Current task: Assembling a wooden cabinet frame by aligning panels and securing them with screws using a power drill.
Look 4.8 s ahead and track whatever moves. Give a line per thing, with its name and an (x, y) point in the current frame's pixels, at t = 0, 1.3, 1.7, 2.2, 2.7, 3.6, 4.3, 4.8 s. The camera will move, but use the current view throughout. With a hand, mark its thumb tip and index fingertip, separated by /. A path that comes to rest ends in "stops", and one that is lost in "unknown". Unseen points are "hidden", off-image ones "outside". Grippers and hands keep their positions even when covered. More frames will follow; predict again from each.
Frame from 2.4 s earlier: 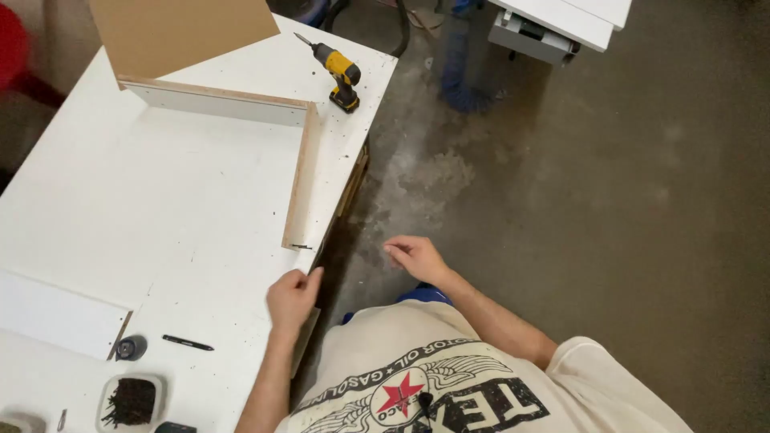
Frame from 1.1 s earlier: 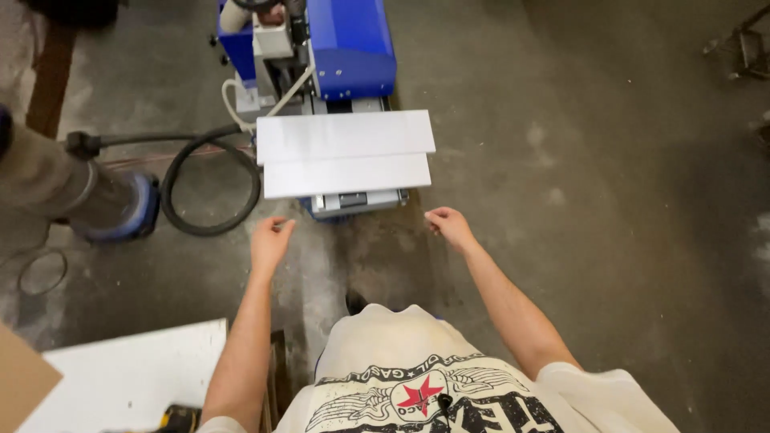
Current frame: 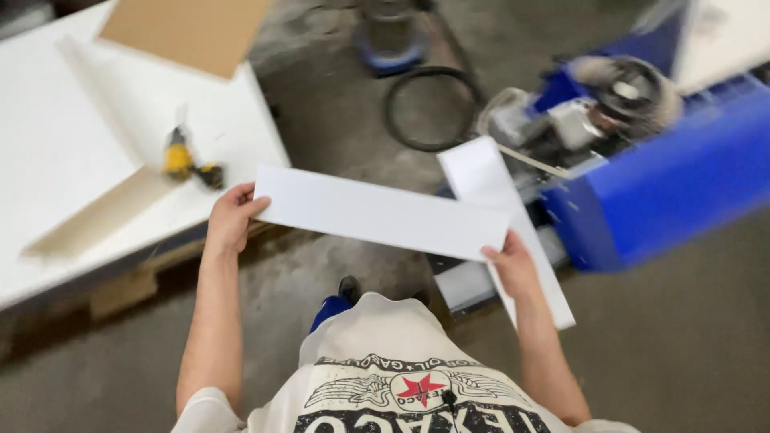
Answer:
long white chipboard panel: (380, 213) outside outside outside outside outside outside outside
L-shaped white cabinet frame: (132, 168) (132, 168) (132, 168) (132, 168) (132, 168) (102, 165) (141, 188) (143, 187)
left hand: (272, 203)/(263, 184) outside outside outside outside (47, 237)/(62, 232) (57, 238)/(68, 228) (24, 240)/(52, 220)
right hand: (479, 249)/(492, 224) outside outside outside (6, 199)/(18, 183) (13, 196)/(75, 199) (69, 240)/(93, 231) (72, 241)/(86, 230)

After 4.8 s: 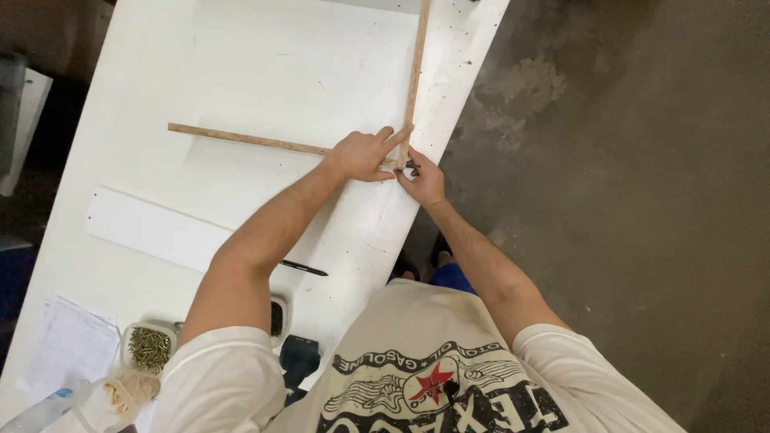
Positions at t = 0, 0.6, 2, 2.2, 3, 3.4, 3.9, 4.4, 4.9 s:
L-shaped white cabinet frame: (419, 54) (417, 34) (413, 78) (411, 90) (408, 93) stops
yellow and black cordless drill: outside outside (512, 164) (498, 192) (486, 196) (490, 183) (485, 182) stops
left hand: (393, 177)/(411, 127) (394, 169)/(413, 136) (391, 174)/(414, 140) (393, 172)/(415, 138) (393, 172)/(412, 140) (392, 173)/(412, 142) (394, 172)/(414, 142) (391, 176)/(402, 126) (388, 178)/(375, 167)
right hand: (396, 170)/(408, 143) (395, 167)/(406, 141) (482, 173)/(493, 187) (470, 200)/(481, 214) (459, 200)/(467, 210) (465, 192)/(476, 205) (461, 193)/(473, 208) stops

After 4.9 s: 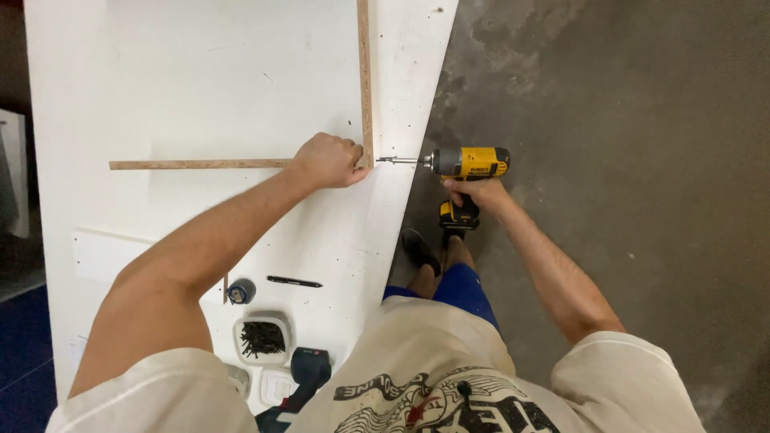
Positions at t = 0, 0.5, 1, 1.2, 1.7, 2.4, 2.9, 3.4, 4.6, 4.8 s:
long white chipboard panel: (237, 164) (237, 164) (238, 163) (238, 165) (238, 163) (231, 159) (227, 162) (233, 165) (233, 183) (234, 182)
yellow and black cordless drill: (467, 171) (467, 171) (463, 171) (462, 171) (463, 180) (411, 76) (413, 82) (413, 82) (467, 208) (463, 204)
left hand: (364, 174)/(349, 162) (364, 175)/(349, 164) (365, 174)/(350, 165) (364, 175)/(351, 163) (366, 169)/(349, 158) (368, 163)/(349, 156) (363, 171)/(346, 163) (366, 173)/(348, 163) (364, 192)/(349, 167) (364, 192)/(347, 181)
right hand: (441, 182)/(459, 202) (441, 184)/(460, 202) (435, 184)/(455, 201) (433, 184)/(455, 203) (438, 191)/(454, 199) (395, 101)/(416, 65) (413, 144)/(365, 162) (422, 149)/(381, 164) (442, 214)/(455, 231) (438, 213)/(449, 226)

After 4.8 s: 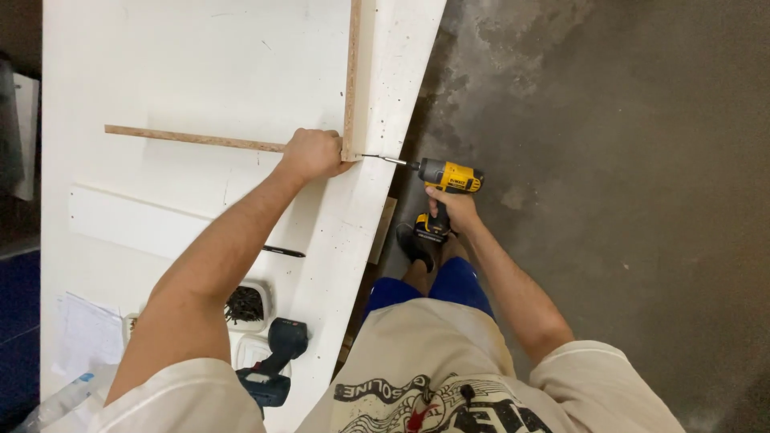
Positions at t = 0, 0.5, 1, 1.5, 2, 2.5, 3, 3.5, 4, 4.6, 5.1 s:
long white chipboard panel: (224, 142) (226, 141) (226, 140) (226, 141) (227, 140) (228, 141) (228, 142) (226, 142) (232, 140) (242, 138) (243, 136)
yellow and black cordless drill: (449, 184) (449, 181) (449, 177) (445, 176) (442, 175) (438, 174) (433, 172) (411, 231) (462, 45) outside outside
left hand: (351, 164)/(336, 154) (352, 161)/(337, 153) (355, 162)/(339, 157) (351, 165)/(338, 158) (351, 165)/(339, 157) (354, 165)/(341, 158) (352, 164)/(340, 156) (353, 165)/(341, 154) (358, 161)/(350, 153) (356, 150)/(350, 137) outside
right hand: (423, 189)/(433, 203) (423, 186)/(434, 199) (425, 183)/(437, 195) (420, 181)/(432, 191) (419, 181)/(424, 188) (414, 180)/(421, 189) (409, 177)/(423, 187) (395, 234)/(399, 240) (441, 60)/(450, 43) outside outside

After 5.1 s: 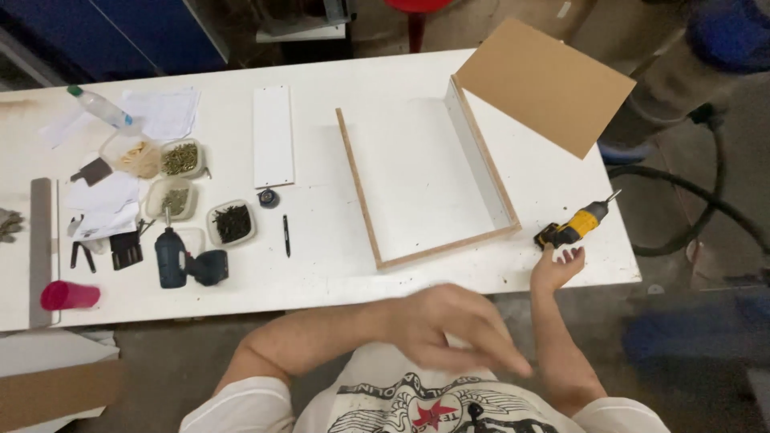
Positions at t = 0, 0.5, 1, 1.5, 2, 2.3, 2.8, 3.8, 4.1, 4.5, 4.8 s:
long white chipboard panel: (357, 186) (357, 186) (371, 216) (359, 111) (327, 171) (337, 187) (343, 194) (347, 163) stops
L-shaped white cabinet frame: (487, 192) (488, 196) (497, 152) (501, 172) (455, 143) (448, 139) (442, 128) (437, 107) stops
short white panel with drilled holes: (273, 136) (273, 136) (273, 136) (273, 136) (273, 136) (273, 136) (273, 136) (273, 136) (269, 128) (264, 111) (336, 222)
left hand: (487, 354)/(511, 353) outside (287, 192)/(285, 195) (373, 282)/(371, 284) (452, 251)/(446, 276) (475, 235)/(481, 259) (487, 207)/(486, 238) (302, 180)/(280, 180) (296, 156)/(254, 146) (291, 147)/(258, 134) (311, 287)/(292, 242)
right hand: (548, 245)/(575, 247) (443, 238)/(452, 250) (487, 221)/(497, 223) (479, 112)/(486, 107) (409, 102)/(400, 94) (398, 106)/(389, 108) (431, 95)/(445, 70) (463, 130)/(483, 109) (446, 213)/(464, 203) (409, 270)/(425, 261) (429, 248)/(408, 221)

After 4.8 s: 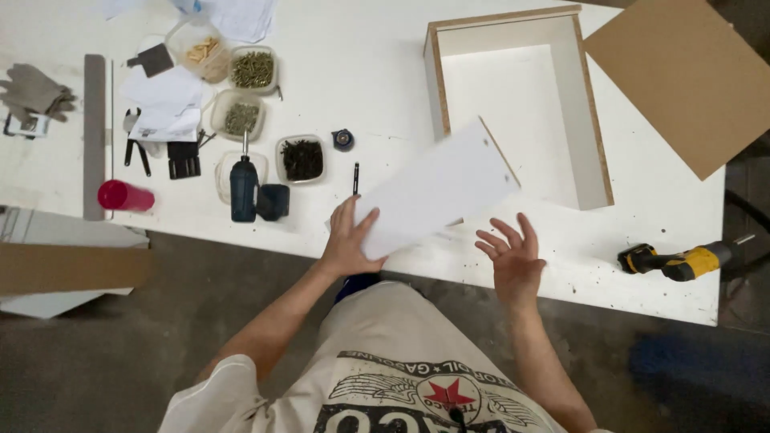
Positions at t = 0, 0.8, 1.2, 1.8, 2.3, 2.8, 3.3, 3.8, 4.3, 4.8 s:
short white panel with drilled holes: (427, 192) (386, 240) (379, 239) stops
small bunch of black screws: hidden hidden hidden hidden hidden (300, 154) (308, 173) (307, 199) hidden hidden
left hand: (385, 255)/(378, 205) (338, 261)/(365, 227) (320, 243)/(323, 225) (301, 236)/(307, 220) (303, 231)/(304, 216) (290, 177)/(304, 176) (305, 162)/(314, 163) (310, 193)/(310, 199) (318, 230)/(312, 228) (320, 229)/(314, 228)
right hand: (545, 261)/(519, 218) (429, 260)/(438, 252) (318, 171)/(319, 168) (311, 171)/(317, 157) (310, 172)/(308, 162) (303, 163)/(299, 150) (304, 181)/(302, 160) (322, 206)/(318, 194) (318, 224)/(315, 220) (316, 224)/(322, 224)

